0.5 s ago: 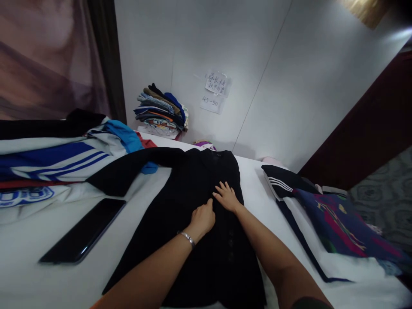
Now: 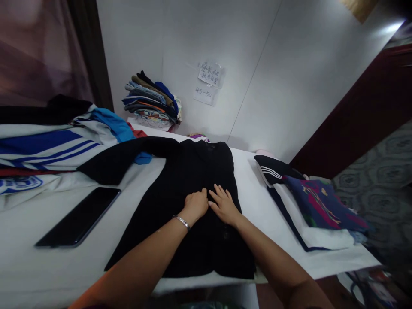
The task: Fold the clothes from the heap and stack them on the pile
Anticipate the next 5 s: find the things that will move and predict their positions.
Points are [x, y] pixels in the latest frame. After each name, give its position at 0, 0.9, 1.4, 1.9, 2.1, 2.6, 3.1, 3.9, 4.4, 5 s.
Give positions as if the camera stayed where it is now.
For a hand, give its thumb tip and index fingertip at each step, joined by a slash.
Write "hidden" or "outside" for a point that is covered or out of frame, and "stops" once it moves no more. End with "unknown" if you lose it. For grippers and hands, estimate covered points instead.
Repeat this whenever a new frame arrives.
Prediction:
left hand: [206, 199]/[205, 195] [223, 202]/[222, 192] [224, 208]/[223, 197] [222, 213]/[225, 193] [208, 198]/[212, 187] [163, 180]/[158, 187] [162, 186]/[153, 190] [130, 156]/[120, 144] [123, 150]/[121, 153] [169, 186]/[168, 186]
right hand: [209, 204]/[209, 192] [223, 222]/[218, 210] [226, 207]/[225, 197] [215, 199]/[214, 189] [213, 203]/[214, 190] stops

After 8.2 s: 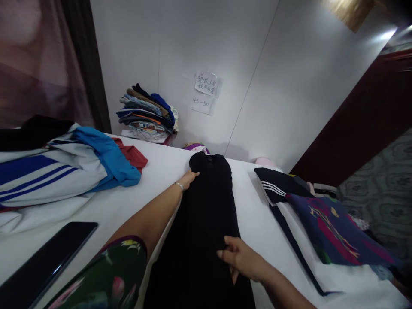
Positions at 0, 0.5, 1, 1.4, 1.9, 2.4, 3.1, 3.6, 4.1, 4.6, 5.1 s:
black long-sleeved garment: [206, 219] [205, 217] [206, 213] [204, 225] [204, 229] [203, 228] [203, 221] [206, 217] [206, 216] [204, 225] [209, 228]
left hand: [202, 171]/[199, 168] [198, 159]/[201, 164] [203, 167]/[206, 173] [201, 177]/[202, 172] [201, 190]/[198, 178] [201, 189]/[198, 177] [195, 195]/[193, 185] [195, 198]/[194, 186] [193, 200]/[196, 189] [194, 198]/[196, 188] [198, 203]/[192, 194]
right hand: [217, 257]/[217, 256] [211, 195]/[212, 186] [208, 227]/[213, 204] [213, 261]/[208, 251] outside [197, 194]/[198, 179] [186, 168]/[186, 159] [209, 172]/[212, 172] [200, 174]/[204, 168] [213, 225]/[215, 210] [225, 272]/[225, 238]

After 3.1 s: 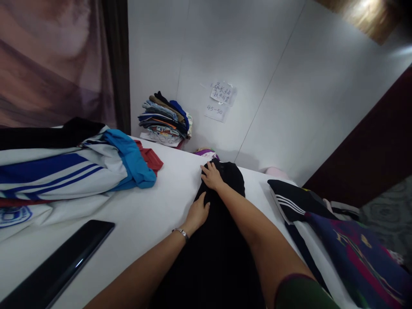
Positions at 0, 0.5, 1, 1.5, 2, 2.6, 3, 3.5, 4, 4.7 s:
black long-sleeved garment: [214, 232] [217, 228] [217, 226] [216, 237] [223, 241] [225, 244] [228, 254] [230, 263] [231, 268] [232, 270]
left hand: [207, 203]/[205, 192] [207, 206]/[207, 193] [205, 207]/[208, 196] [207, 206]/[208, 195] [211, 213]/[204, 201] [193, 232]/[190, 234] outside/[176, 267] [172, 293]/[173, 273] outside outside
right hand: [200, 174]/[200, 165] [221, 179]/[223, 180] [212, 181]/[216, 175] [226, 239]/[227, 221] [243, 298]/[240, 255] [245, 300]/[234, 264] [260, 290]/[243, 269] [269, 278]/[254, 260] [272, 268]/[269, 260] [269, 284]/[252, 256]

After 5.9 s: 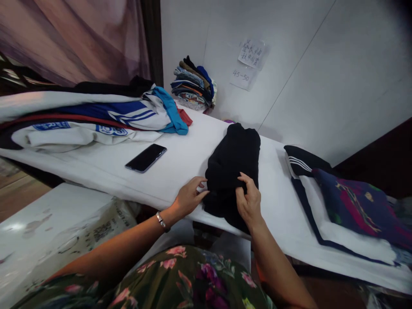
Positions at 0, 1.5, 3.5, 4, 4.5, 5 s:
black long-sleeved garment: [235, 172] [233, 172] [200, 169] [201, 168] [215, 168] [213, 171]
left hand: [206, 191]/[207, 182] [198, 196]/[198, 179] unknown
right hand: [241, 187]/[237, 178] [234, 197]/[229, 185] [259, 148]/[257, 151] [270, 162]/[269, 162] [292, 193]/[305, 189] [266, 171]/[269, 159]

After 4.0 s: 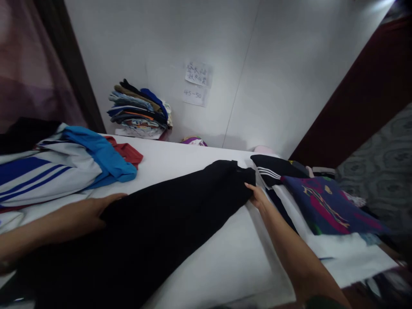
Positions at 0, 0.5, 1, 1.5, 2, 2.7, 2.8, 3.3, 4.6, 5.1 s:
black long-sleeved garment: [167, 219] [183, 222] [181, 226] [181, 225] [185, 229] [186, 232] [188, 233] [187, 234] [185, 227] [181, 227]
right hand: [244, 184]/[243, 182] [276, 220]/[285, 207] [243, 200]/[242, 184] [247, 205]/[244, 195] [247, 238]/[238, 224] [251, 244]/[244, 226] [251, 247]/[245, 228] [251, 255]/[245, 235] [246, 191]/[247, 190] [243, 191]/[245, 184]

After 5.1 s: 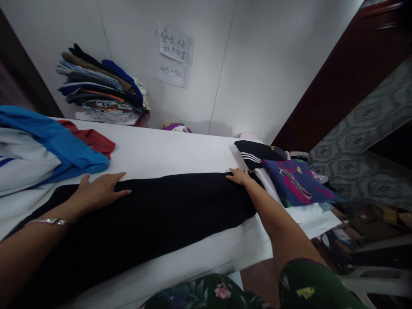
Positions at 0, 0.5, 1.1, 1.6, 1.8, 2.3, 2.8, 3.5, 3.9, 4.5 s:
black long-sleeved garment: [164, 215] [161, 206] [161, 205] [163, 205] [165, 204] [156, 208] [172, 207] [174, 208] [163, 209] [163, 197]
left hand: [130, 188]/[124, 178] [128, 177]/[115, 177] [127, 194]/[136, 188] [126, 193]/[137, 190] [131, 192]/[138, 184] [138, 192]/[136, 179] [80, 196]/[69, 188] [79, 200]/[68, 198] unknown
right hand: [226, 176]/[228, 170] [225, 170]/[231, 171] [221, 175]/[223, 168] [228, 180]/[231, 172] [229, 181]/[232, 173] [167, 197]/[170, 181] [165, 204]/[167, 190] [164, 205]/[165, 190] [165, 202]/[167, 188] [177, 197]/[179, 174]

